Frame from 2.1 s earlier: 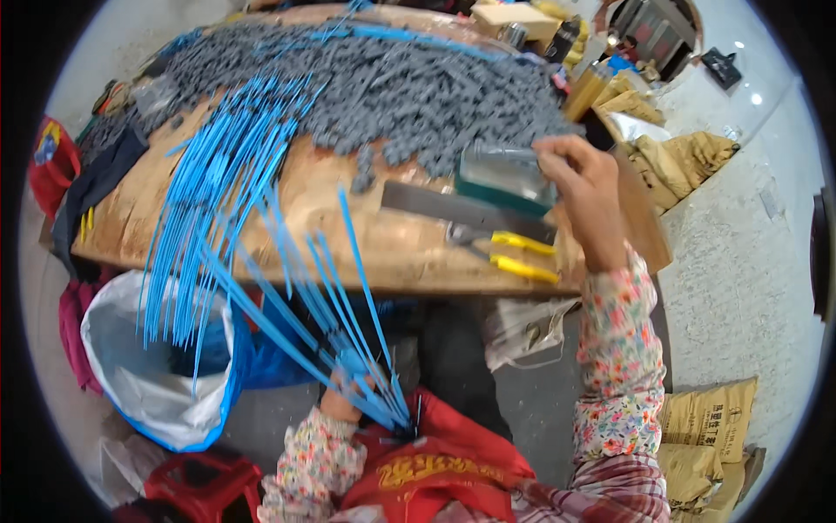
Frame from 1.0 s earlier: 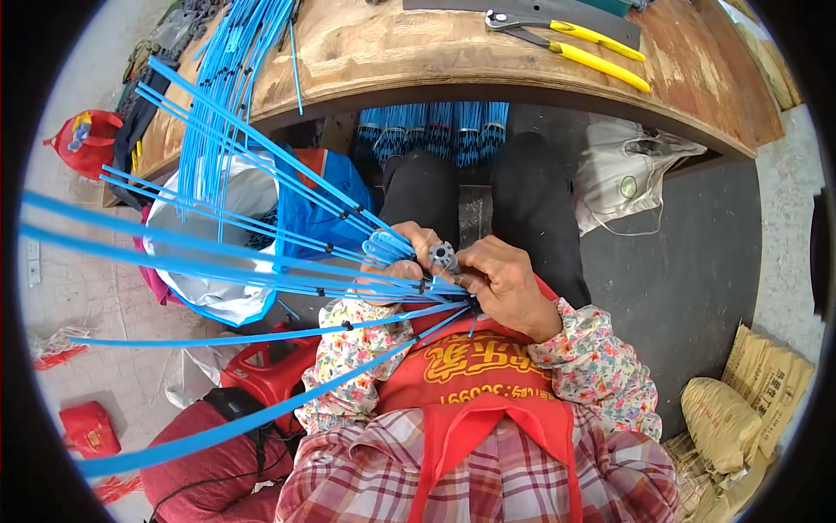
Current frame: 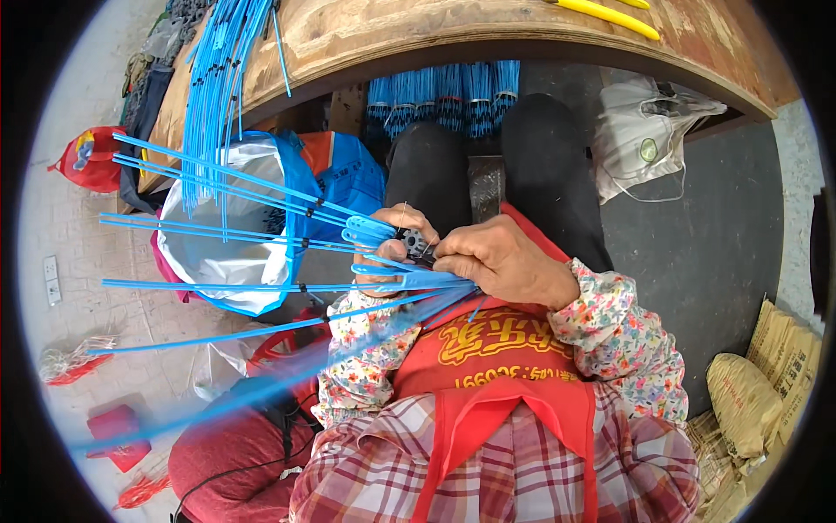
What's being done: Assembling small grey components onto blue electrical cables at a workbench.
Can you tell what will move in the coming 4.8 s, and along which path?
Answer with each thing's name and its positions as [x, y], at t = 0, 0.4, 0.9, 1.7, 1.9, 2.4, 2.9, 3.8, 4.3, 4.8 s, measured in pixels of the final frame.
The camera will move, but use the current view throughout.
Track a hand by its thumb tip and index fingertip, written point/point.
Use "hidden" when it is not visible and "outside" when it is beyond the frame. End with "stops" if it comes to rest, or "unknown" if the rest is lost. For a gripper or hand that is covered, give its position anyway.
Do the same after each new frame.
blue rib assembly with grey hub: [327, 261] [323, 265] [329, 266] [333, 258] [343, 243] [426, 186] [439, 186] [438, 130] [504, 152] [518, 162]
thin metal wire: [415, 222] [417, 229] [420, 224] [430, 231] [439, 205] [469, 185] [469, 183] hidden hidden hidden
left hand: [397, 248]/[414, 222] [389, 250]/[407, 223] [398, 258]/[414, 226] [411, 264]/[409, 233] [410, 246]/[414, 206] [477, 230]/[451, 181] [481, 234]/[454, 185] [475, 205]/[455, 143] [506, 242]/[475, 169] [491, 263]/[487, 230]
right hand: [442, 265]/[442, 257] [426, 276]/[434, 266] [435, 261]/[448, 258] [442, 259]/[454, 244] [447, 242]/[448, 216] [484, 231]/[474, 208] [488, 233]/[477, 208] [532, 194]/[538, 154] [501, 231]/[497, 195] [511, 222]/[505, 197]

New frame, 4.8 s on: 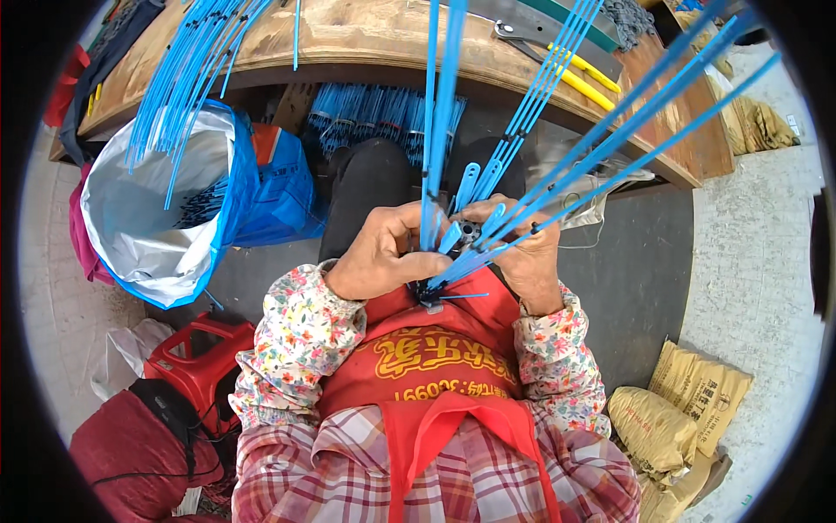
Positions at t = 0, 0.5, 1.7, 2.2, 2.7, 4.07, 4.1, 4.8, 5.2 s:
blue rib assembly with grey hub: [486, 190] [487, 199] [571, 245] [554, 225] [525, 174] [404, 94] [406, 94] [404, 111] [449, 140]
left hand: [450, 274]/[445, 245] [462, 258]/[439, 249] [499, 279]/[487, 282] [482, 261]/[469, 263] [457, 229]/[437, 234] [438, 192]/[425, 165] [437, 190]/[426, 166] [411, 168]/[419, 157] [449, 215]/[444, 199]
right hand: [467, 241]/[467, 217] [460, 256]/[466, 232] [518, 272]/[513, 236] [499, 264]/[503, 233] [484, 251]/[495, 214] [434, 200]/[448, 152] [433, 206]/[448, 154] [472, 186]/[460, 174] [469, 194]/[459, 182]

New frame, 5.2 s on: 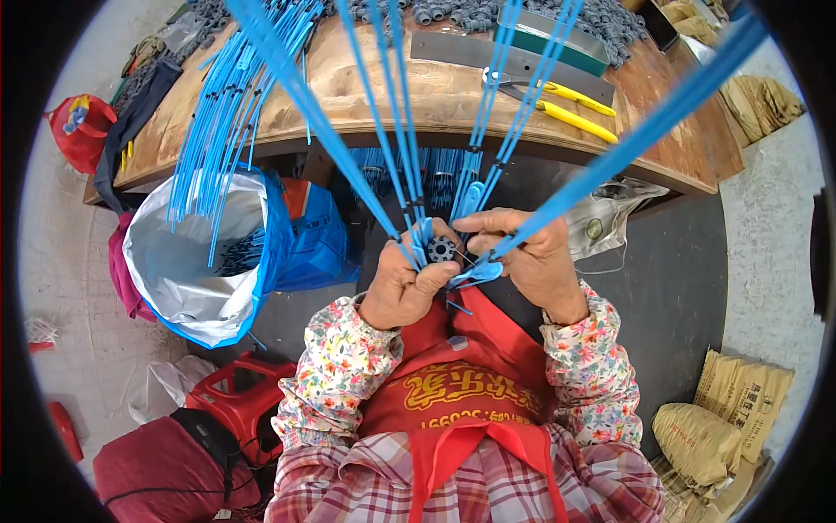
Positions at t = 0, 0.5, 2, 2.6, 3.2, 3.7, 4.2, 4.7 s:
blue rib assembly with grey hub: [451, 196] [499, 207] [318, 192] [338, 168] [501, 140] [559, 164] [546, 165] [543, 182]
yellow-handled cutting pliers: [549, 99] [549, 99] [536, 92] [544, 101] [536, 231] [547, 220] [548, 227] [539, 258]
left hand: [457, 265]/[454, 250] [477, 279]/[471, 263] [360, 212]/[365, 207] [383, 226]/[386, 213] [491, 234]/[479, 186] [520, 253]/[512, 203] [514, 247]/[499, 208] [491, 264]/[489, 226]
right hand: [472, 245]/[463, 234] [486, 275]/[477, 253] [573, 105]/[577, 91] [562, 124]/[575, 114] [539, 257]/[528, 231] [565, 241]/[550, 196] [564, 250]/[555, 216] [554, 286]/[548, 264]

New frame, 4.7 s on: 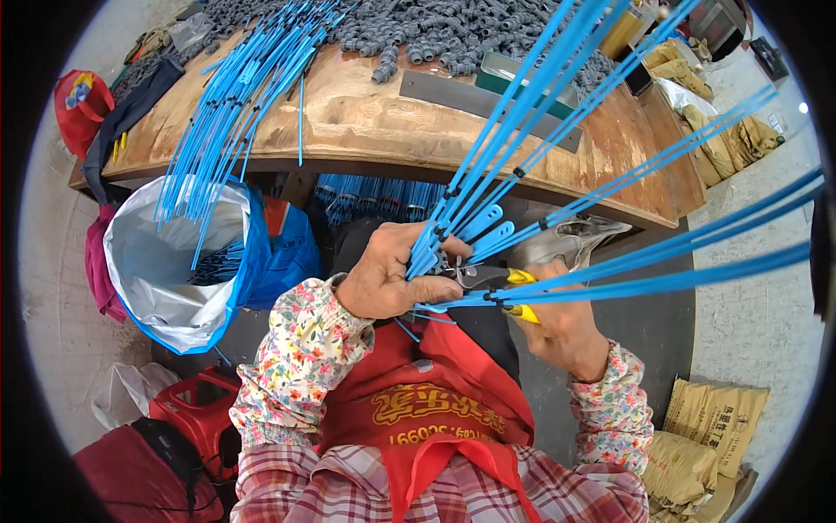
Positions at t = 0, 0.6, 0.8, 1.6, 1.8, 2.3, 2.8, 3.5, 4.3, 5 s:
blue rib assembly with grey hub: [509, 216] [499, 240] [489, 213] [466, 198] [453, 191] [438, 189] [471, 203] [319, 148] [650, 129] [645, 121]
yellow-handled cutting pliers: [503, 285] [486, 333] [489, 298] [487, 290] [465, 303] [450, 305] [491, 301] [502, 138] [516, 131] [516, 131]
left hand: [459, 286]/[459, 253] [451, 303]/[455, 276] [451, 290]/[450, 260] [430, 274]/[435, 251] [420, 274]/[432, 248] [412, 265]/[418, 246] [436, 276]/[436, 262] [349, 181]/[363, 172] [405, 161]/[408, 145] [274, 116]/[245, 98]
right hand: [517, 311]/[511, 290] [490, 380]/[478, 342] [485, 321]/[493, 277] [498, 320]/[515, 278] [490, 331]/[495, 304] [469, 333]/[472, 341] [506, 337]/[518, 339] [512, 177]/[525, 148] [662, 185]/[679, 162] [326, 52]/[342, 63]

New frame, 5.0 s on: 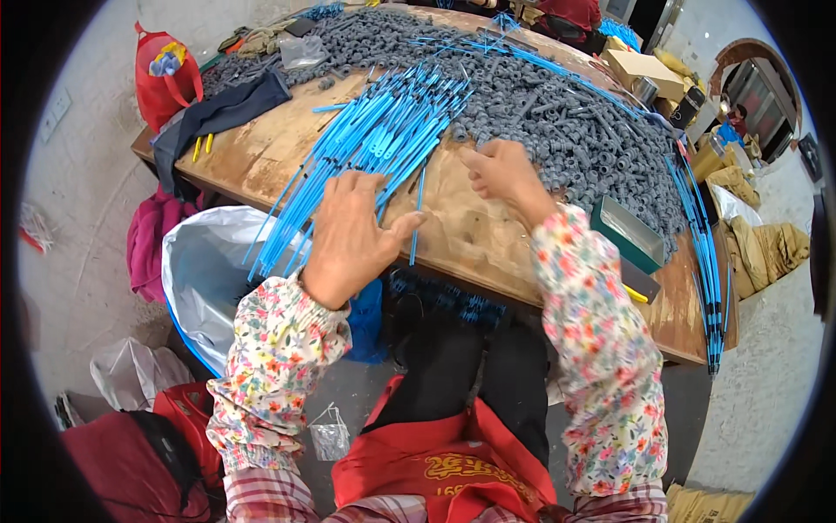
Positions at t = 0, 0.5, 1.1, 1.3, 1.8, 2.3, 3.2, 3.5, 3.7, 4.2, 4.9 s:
bunch of blue ribs with black joints: hidden [408, 161] [440, 203] [457, 212] [537, 216] [566, 246] [663, 303] [611, 294] [578, 295] [596, 317] [586, 295]
left hand: [421, 225]/[389, 190] [385, 219]/[373, 200] [437, 239]/[423, 230] [406, 185]/[398, 166] [373, 176]/[368, 157] [438, 95]/[428, 86] [381, 114]/[378, 113] [512, 128]/[505, 112] [561, 175]/[543, 134] [384, 144]/[393, 136] [577, 214]/[563, 187]
right hand: [462, 153]/[471, 167] [406, 134]/[426, 142] [435, 133]/[442, 138] [457, 141]/[463, 144] [529, 158]/[537, 146] [547, 256]/[554, 221] [686, 283]/[660, 297] [629, 280]/[599, 303] [595, 268]/[563, 294] [591, 264]/[567, 281] [566, 304]/[576, 283]

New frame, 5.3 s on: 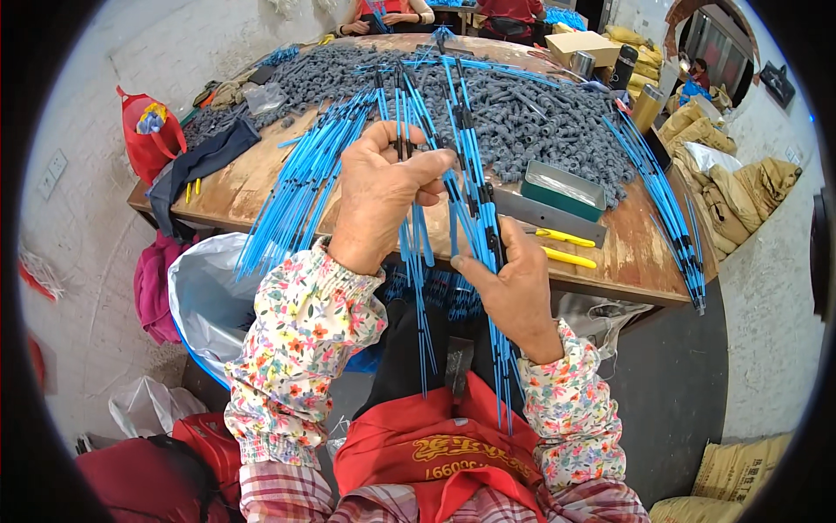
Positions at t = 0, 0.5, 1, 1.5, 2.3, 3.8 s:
bunch of blue ribs with black joints: [468, 222] [456, 225] [407, 230] [416, 226] [390, 238] [354, 238]
left hand: [444, 152]/[429, 140] [424, 155]/[412, 139] [366, 138]/[364, 129] [353, 151]/[355, 145] [366, 145]/[358, 136] [310, 177]/[314, 170]
right hand: [461, 256]/[475, 235] [459, 245]/[464, 238] [488, 222]/[490, 226] [446, 223]/[433, 231] [401, 252]/[402, 258] [377, 201]/[373, 237]

